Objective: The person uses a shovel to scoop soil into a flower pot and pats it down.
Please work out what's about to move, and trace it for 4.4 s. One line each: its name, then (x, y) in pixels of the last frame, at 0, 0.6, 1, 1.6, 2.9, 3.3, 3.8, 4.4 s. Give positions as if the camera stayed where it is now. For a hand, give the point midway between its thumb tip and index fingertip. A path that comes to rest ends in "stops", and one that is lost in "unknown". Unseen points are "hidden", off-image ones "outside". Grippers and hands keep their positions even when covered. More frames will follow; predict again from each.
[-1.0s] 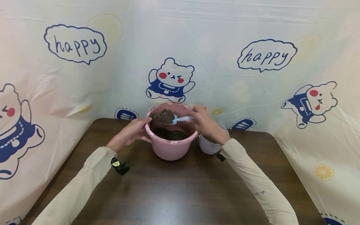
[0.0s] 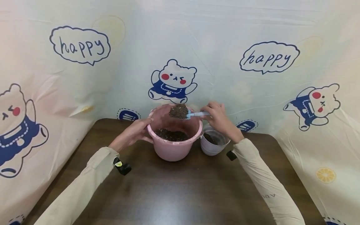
small light blue shovel: (190, 114) (200, 114) (209, 115) (219, 117) (231, 127) (231, 126) (232, 126) (233, 123)
right hand: (195, 115) (207, 115) (216, 116) (226, 119) (236, 126) (238, 124) (240, 123) (241, 120)

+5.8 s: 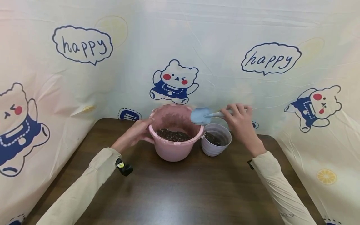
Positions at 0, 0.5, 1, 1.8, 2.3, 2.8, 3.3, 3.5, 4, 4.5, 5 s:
small light blue shovel: (208, 116) (198, 119) (192, 124) (188, 132) (187, 131) (190, 129) (188, 131) (187, 131) (186, 133) (181, 134) (175, 131)
right hand: (216, 113) (203, 116) (195, 120) (185, 129) (185, 124) (186, 119) (182, 120) (184, 122) (183, 126) (181, 127) (179, 127)

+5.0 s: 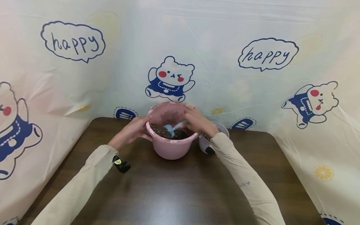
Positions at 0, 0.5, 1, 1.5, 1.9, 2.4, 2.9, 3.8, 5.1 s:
small light blue shovel: (171, 129) (172, 124) (174, 122) (177, 119) (180, 118) (188, 115) (200, 113) (217, 115) (227, 124)
right hand: (175, 125) (176, 123) (180, 120) (181, 116) (184, 116) (193, 115) (206, 113) (223, 117) (233, 124)

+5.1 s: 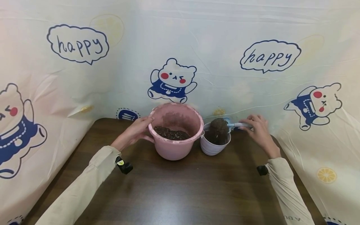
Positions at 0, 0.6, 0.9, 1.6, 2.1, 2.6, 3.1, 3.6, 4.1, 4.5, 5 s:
small light blue shovel: (229, 125) (230, 122) (228, 118) (205, 107) (191, 117) (185, 120) (177, 125) (176, 126) (172, 129) (171, 131) (172, 132)
right hand: (235, 125) (235, 120) (235, 117) (212, 108) (193, 112) (185, 113) (178, 118) (177, 120) (175, 122) (173, 125) (171, 128)

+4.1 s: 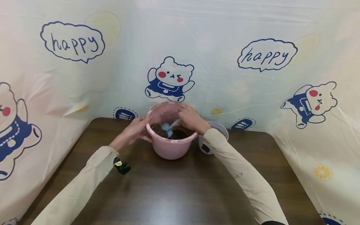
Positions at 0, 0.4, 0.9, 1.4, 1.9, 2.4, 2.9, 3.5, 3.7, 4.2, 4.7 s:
small light blue shovel: (169, 128) (169, 131) (169, 131) (170, 129) (172, 123) (177, 118) (181, 117) (193, 113) (196, 112) (209, 111) (221, 114)
right hand: (173, 122) (170, 124) (169, 128) (170, 126) (174, 121) (179, 117) (185, 117) (197, 113) (201, 113) (214, 112) (226, 115)

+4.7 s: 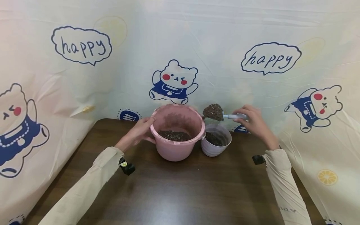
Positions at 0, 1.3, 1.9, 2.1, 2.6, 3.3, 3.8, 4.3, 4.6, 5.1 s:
small light blue shovel: (224, 116) (232, 127) (232, 120) (229, 120) (222, 115) (202, 113) (192, 117) (186, 125) (185, 128) (184, 128)
right hand: (229, 117) (236, 125) (238, 116) (235, 118) (229, 115) (208, 112) (195, 114) (186, 116) (184, 120) (181, 120)

